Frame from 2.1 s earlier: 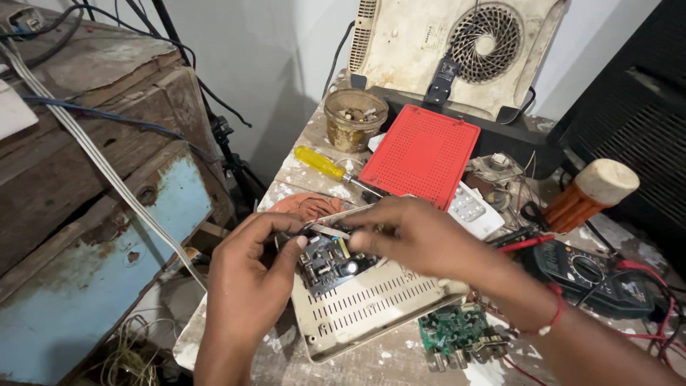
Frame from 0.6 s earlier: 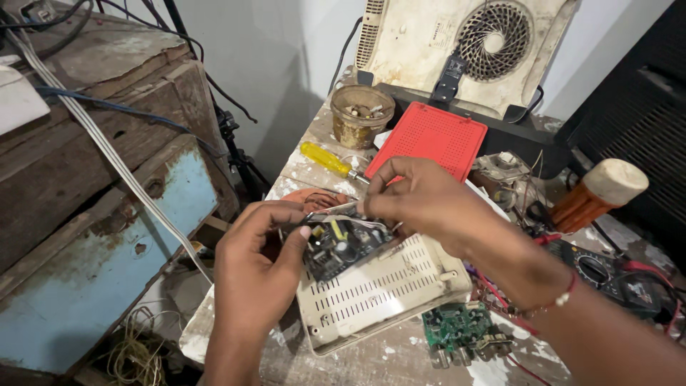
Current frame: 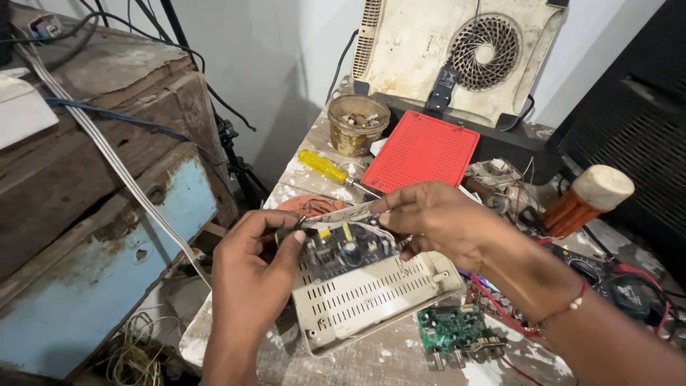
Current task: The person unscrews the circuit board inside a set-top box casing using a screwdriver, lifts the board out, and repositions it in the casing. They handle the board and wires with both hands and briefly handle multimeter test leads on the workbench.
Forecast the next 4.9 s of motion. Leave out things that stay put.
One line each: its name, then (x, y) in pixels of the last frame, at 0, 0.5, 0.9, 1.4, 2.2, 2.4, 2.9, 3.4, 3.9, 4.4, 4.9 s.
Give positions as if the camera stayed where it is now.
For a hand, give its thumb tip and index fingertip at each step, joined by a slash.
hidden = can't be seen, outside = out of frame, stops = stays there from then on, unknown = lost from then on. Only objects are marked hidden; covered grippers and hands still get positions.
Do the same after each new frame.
dark blue circuit board with ribbon cable: (348, 248) (345, 250) (342, 248) (342, 249) (352, 253) (352, 247) (344, 220) (332, 221) (332, 221) (336, 217) (343, 221)
left hand: (300, 235)/(296, 224) (298, 234)/(293, 225) (300, 235)/(291, 224) (299, 238)/(291, 226) (302, 234)/(295, 222) (317, 243)/(304, 211) (333, 237)/(318, 218) (308, 218)/(314, 209) (313, 220)/(318, 213) (279, 218)/(318, 217) (323, 240)/(325, 215)
right hand: (384, 222)/(374, 217) (380, 225)/(373, 220) (373, 222)/(368, 220) (372, 222)/(369, 220) (385, 229)/(377, 220) (385, 222)/(378, 216) (395, 203)/(388, 213) (387, 207)/(385, 225) (388, 209)/(386, 226) (387, 209)/(385, 221) (397, 199)/(387, 209)

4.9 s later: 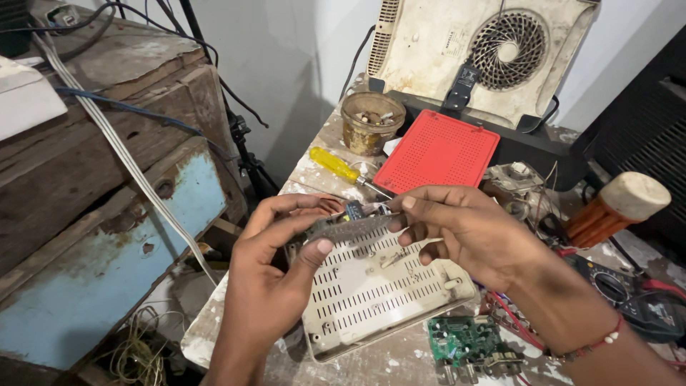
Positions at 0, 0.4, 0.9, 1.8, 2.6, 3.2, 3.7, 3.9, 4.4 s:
dark blue circuit board with ribbon cable: (352, 224) (359, 239) (354, 230) (354, 250) (351, 249) (355, 242) (382, 235) (385, 237) (356, 282)
left hand: (330, 244)/(333, 218) (320, 260)/(343, 221) (317, 248)/(296, 230) (316, 252)/(307, 237) (320, 259)/(317, 243) (316, 242)/(312, 236) (307, 235)/(300, 244) (312, 237)/(302, 235) (315, 254)/(308, 246)
right hand: (410, 202)/(398, 212) (400, 222)/(388, 220) (401, 220)/(387, 217) (396, 247)/(392, 234) (382, 240)/(390, 243) (384, 226)/(389, 237) (407, 208)/(414, 223) (402, 210)/(413, 225) (382, 252)/(392, 271)

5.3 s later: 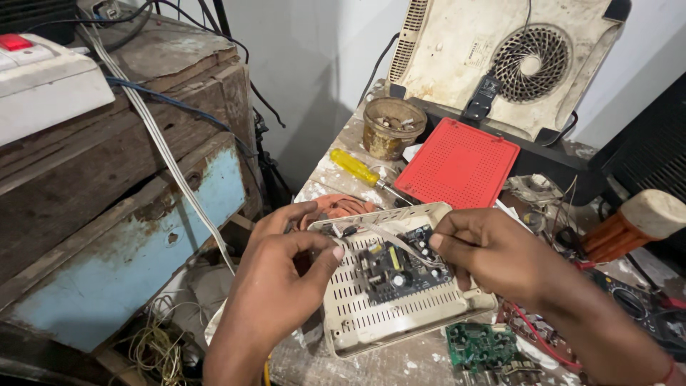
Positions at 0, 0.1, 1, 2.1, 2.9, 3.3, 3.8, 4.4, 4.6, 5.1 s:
dark blue circuit board with ribbon cable: (403, 266) (408, 267) (378, 265) (365, 279) (359, 284) (360, 286) (360, 283) stops
left hand: (336, 255)/(333, 244) (337, 247)/(334, 241) (337, 270)/(337, 244) (333, 250)/(327, 240) (314, 236)/(310, 227) (319, 237)/(312, 231) (328, 249)/(322, 236) (336, 284)/(327, 259) (336, 293)/(331, 262) (340, 289)/(335, 269)
right hand: (425, 240)/(438, 262) (428, 237)/(444, 263) (413, 283)/(422, 295) (386, 280)/(411, 297) (390, 298)/(396, 297) (379, 290)/(395, 277) (389, 281)/(399, 264) (377, 290)/(368, 267) (373, 289)/(367, 268) (374, 287)/(366, 260)

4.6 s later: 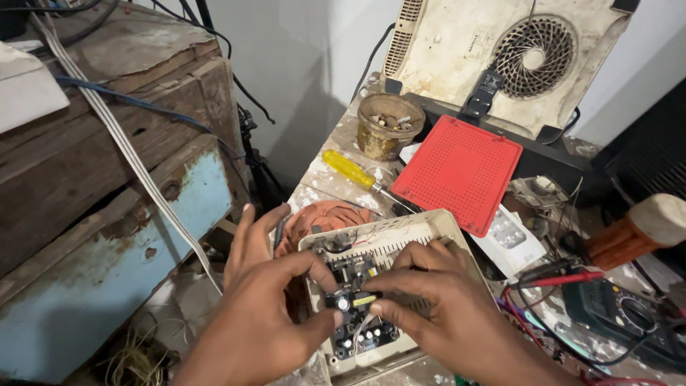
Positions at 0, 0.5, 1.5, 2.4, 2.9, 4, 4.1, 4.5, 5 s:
left hand: (334, 320)/(328, 285) (338, 316)/(333, 294) (335, 311)/(333, 288) (299, 274)/(300, 260) (308, 275)/(305, 264) (336, 323)/(325, 295) (342, 321)/(333, 293) (337, 319)/(338, 289) (337, 315)/(339, 289)

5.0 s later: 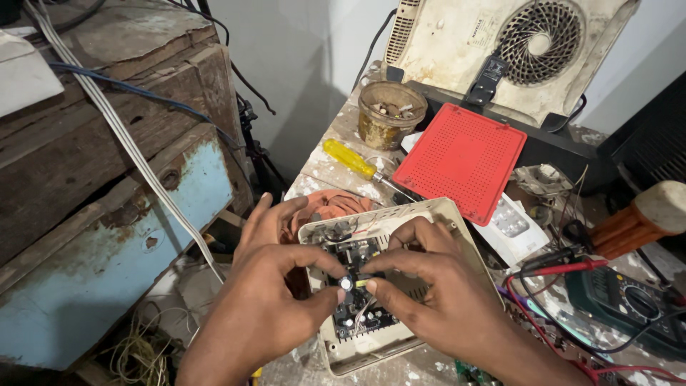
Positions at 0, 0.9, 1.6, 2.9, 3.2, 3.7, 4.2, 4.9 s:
left hand: (339, 301)/(340, 275) (343, 303)/(341, 274) (341, 303)/(339, 280) (344, 313)/(341, 290) (344, 313)/(343, 291) (344, 311)/(343, 284) stops
right hand: (373, 294)/(368, 270) (397, 284)/(383, 264) (383, 288)/(381, 274) stops

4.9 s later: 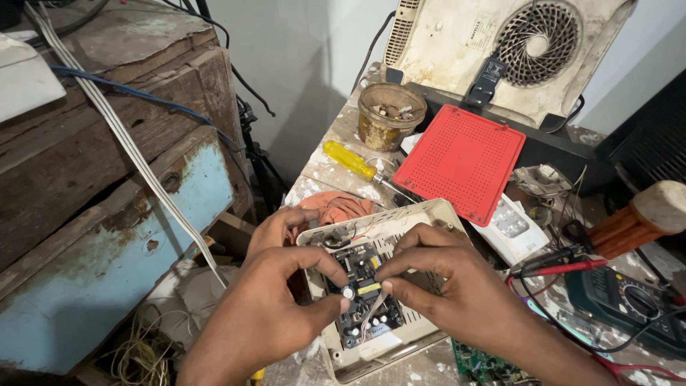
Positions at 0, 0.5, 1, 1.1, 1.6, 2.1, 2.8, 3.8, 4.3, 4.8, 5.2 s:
dark blue circuit board with ribbon cable: (362, 292) (362, 292) (361, 293) (362, 293) (376, 299) (406, 320) (406, 320) (406, 320) hidden hidden hidden
left hand: (344, 312)/(342, 287) (345, 312)/(341, 282) (337, 286)/(333, 268) (338, 281)/(331, 266) (357, 243)/(348, 232) (476, 243)/(456, 215) (580, 305)/(557, 262) outside/(608, 354) outside outside outside
right hand: (386, 292)/(384, 280) (387, 289)/(384, 277) (399, 280)/(392, 260) (401, 279)/(395, 260) (429, 269)/(424, 252) (515, 256)/(510, 227) outside/(685, 278) outside outside outside outside

